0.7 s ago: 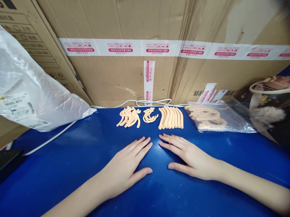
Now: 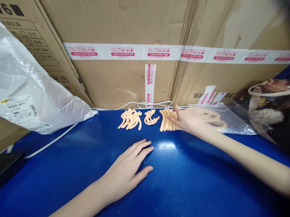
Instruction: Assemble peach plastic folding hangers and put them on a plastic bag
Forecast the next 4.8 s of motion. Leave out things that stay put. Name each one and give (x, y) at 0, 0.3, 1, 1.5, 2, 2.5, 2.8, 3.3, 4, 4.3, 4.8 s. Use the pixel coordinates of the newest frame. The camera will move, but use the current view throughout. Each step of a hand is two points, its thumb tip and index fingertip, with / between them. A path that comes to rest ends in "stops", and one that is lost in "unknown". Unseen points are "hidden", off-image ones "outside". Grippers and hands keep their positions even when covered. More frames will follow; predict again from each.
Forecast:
long peach hanger arm: hidden hidden (160, 166) (168, 173) (168, 173) (167, 175) (167, 175) (166, 175) stops
long peach hanger arm: hidden hidden (160, 161) (166, 166) (166, 167) (165, 168) stops
peach hanger hook: hidden hidden hidden hidden (148, 117) (153, 115) (164, 146) stops
left hand: (151, 167)/(154, 150) (148, 162)/(153, 149) (152, 167)/(152, 165) (158, 178)/(152, 165) (153, 172)/(150, 172) (152, 175)/(150, 170) (154, 176)/(153, 170) (152, 175)/(154, 173) (135, 130)/(131, 131) (136, 120)/(128, 124) (130, 117)/(126, 121)
right hand: (168, 116)/(175, 111) (168, 116)/(171, 109) (166, 168)/(158, 162) (154, 123)/(155, 122) (150, 119)/(151, 120) (156, 124)/(158, 124) (172, 155)/(171, 157) (173, 156)/(173, 159) (173, 156)/(172, 156) (175, 154)/(174, 156) (176, 155)/(174, 157)

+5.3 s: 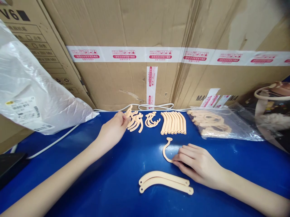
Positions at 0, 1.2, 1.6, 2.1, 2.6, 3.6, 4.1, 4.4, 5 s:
peach hanger hook: (164, 152) (164, 151) (165, 151) (164, 151) (164, 151) (164, 150) (164, 151) (163, 152) (166, 136)
short peach hanger end piece: (128, 113) (137, 143) (139, 143) (144, 143) (146, 143) (144, 145) stops
short peach hanger end piece: (127, 116) (135, 151) (137, 153) (142, 153) (143, 152) (138, 155) stops
left hand: (129, 117)/(126, 122) (130, 152)/(130, 156) (138, 152)/(138, 149) (142, 156)/(151, 145) (143, 157)/(152, 144) (137, 165)/(140, 140) (139, 164)/(140, 140) (138, 162)/(136, 131) (150, 189)/(148, 187)
right hand: (177, 161)/(175, 163) (175, 157)/(172, 160) (175, 158)/(172, 160) (175, 159)/(172, 161) (175, 158)/(172, 161) (178, 148)/(172, 150) (173, 145)/(167, 141) (170, 145)/(169, 145) (160, 150)/(163, 149)

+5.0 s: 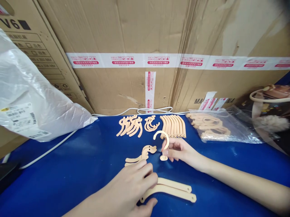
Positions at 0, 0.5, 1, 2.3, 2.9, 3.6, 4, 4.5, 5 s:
long peach hanger arm: (168, 190) (162, 182) (142, 172) (154, 173) (155, 173) (153, 173) (147, 174) (134, 160) (128, 160)
long peach hanger arm: (168, 183) (168, 183) (168, 183) (168, 183) (168, 183) (168, 183) (168, 183) (157, 182) (164, 152)
peach hanger hook: (166, 140) (171, 145) (170, 143) (163, 148) (165, 146) (165, 146) (166, 147) (154, 121) (149, 127)
left hand: (151, 198)/(149, 195) (151, 173)/(146, 175) (149, 169)/(145, 176) (153, 179)/(161, 167) (153, 179)/(157, 168) (154, 179)/(157, 168) (152, 175)/(155, 173) (157, 139)/(150, 142) (151, 139)/(152, 143)
right hand: (160, 156)/(163, 154) (164, 158)/(166, 155) (165, 155)/(162, 153) (163, 158)/(155, 138) (162, 158)/(158, 138) (162, 154)/(157, 138) (161, 159)/(158, 140) (160, 183)/(161, 182) (163, 155)/(162, 155)

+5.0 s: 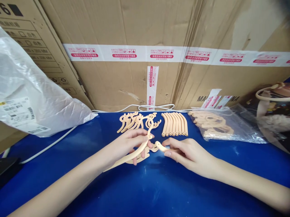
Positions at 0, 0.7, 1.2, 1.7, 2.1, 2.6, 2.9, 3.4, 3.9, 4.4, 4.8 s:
long peach hanger arm: (129, 157) (133, 167) (128, 161) (128, 161) (172, 173) (174, 178) (170, 176) (169, 181) (170, 163) (171, 154) (171, 154)
long peach hanger arm: (166, 150) (166, 153) (170, 155) (164, 136) (168, 137) (173, 145) (170, 142) (179, 138) (174, 136) (175, 129) (175, 129)
peach hanger hook: (151, 125) (158, 132) (162, 134) (158, 131) (163, 142) (168, 150) (168, 148) (171, 140) (170, 142) (172, 136) (172, 137)
short peach hanger end piece: (145, 150) (145, 150) (145, 150) (145, 150) (145, 150) (150, 146) (150, 147) (147, 141) (147, 140) (153, 151) (153, 154)
left hand: (153, 136)/(154, 141) (159, 148)/(163, 149) (159, 149)/(155, 163) (161, 157)/(156, 159) (167, 184)/(169, 174) (152, 154)/(154, 149) (145, 153)/(151, 151) (147, 141)/(146, 149) (151, 140)/(147, 150) (155, 148)/(152, 159) (159, 159)/(153, 158)
right hand: (165, 154)/(163, 153) (165, 157)/(160, 155) (166, 156)/(169, 162) (169, 151)/(169, 139) (173, 145)/(171, 149) (179, 146)/(175, 146) (168, 180)/(172, 168) (168, 187)/(173, 188) (166, 168)/(162, 159) (169, 158)/(164, 156) (169, 158)/(167, 158)

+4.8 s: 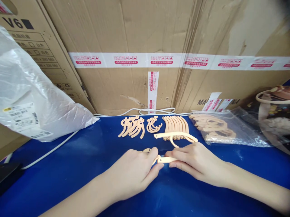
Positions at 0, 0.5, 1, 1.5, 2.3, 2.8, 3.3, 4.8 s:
long peach hanger arm: (173, 159) (173, 161) (173, 163) (171, 159) (172, 161) (170, 165) (170, 169) (152, 214)
long peach hanger arm: (177, 134) (176, 138) (176, 138) (175, 129) (168, 134) (169, 131) (173, 128) (170, 194)
peach hanger hook: (173, 141) (172, 145) (173, 145) (171, 137) (166, 141) (166, 138) (167, 134) (162, 189)
short peach hanger end piece: (155, 159) (157, 160) hidden hidden (133, 145) (161, 148) (164, 155) (147, 189)
left hand: (161, 164)/(155, 163) (158, 165)/(153, 161) (160, 166)/(156, 167) (158, 163)/(155, 163) (151, 170)/(155, 167) (146, 159)/(154, 163) (147, 166)/(158, 169) (149, 191)/(144, 184)
right hand: (171, 164)/(169, 164) (171, 164)/(171, 169) (171, 167)/(171, 171) (171, 168)/(165, 156) (179, 139)/(169, 139) (176, 141)/(168, 139) (176, 140)/(170, 136) (157, 144)/(158, 147)

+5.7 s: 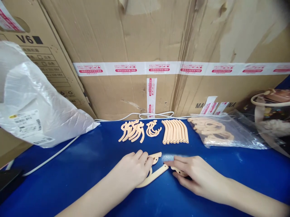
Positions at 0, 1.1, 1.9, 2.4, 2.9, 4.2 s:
long peach hanger arm: (154, 176) (154, 184) (162, 173) (163, 173) (163, 175) (162, 192)
short peach hanger end piece: (154, 158) hidden (156, 147) (157, 149) (159, 151) (154, 149)
short peach hanger end piece: (178, 170) (183, 161) (176, 164) (177, 166) (178, 172) (176, 168)
left hand: (147, 161)/(149, 163) (160, 196)/(156, 178) (160, 178)/(161, 175) (162, 179)/(161, 177) (162, 181)/(163, 180) (151, 172)/(158, 169)
right hand: (176, 172)/(163, 167) (182, 162)/(179, 163) (175, 167)/(172, 170) (171, 169)/(170, 173) (173, 175)/(165, 166) (183, 184)/(176, 186)

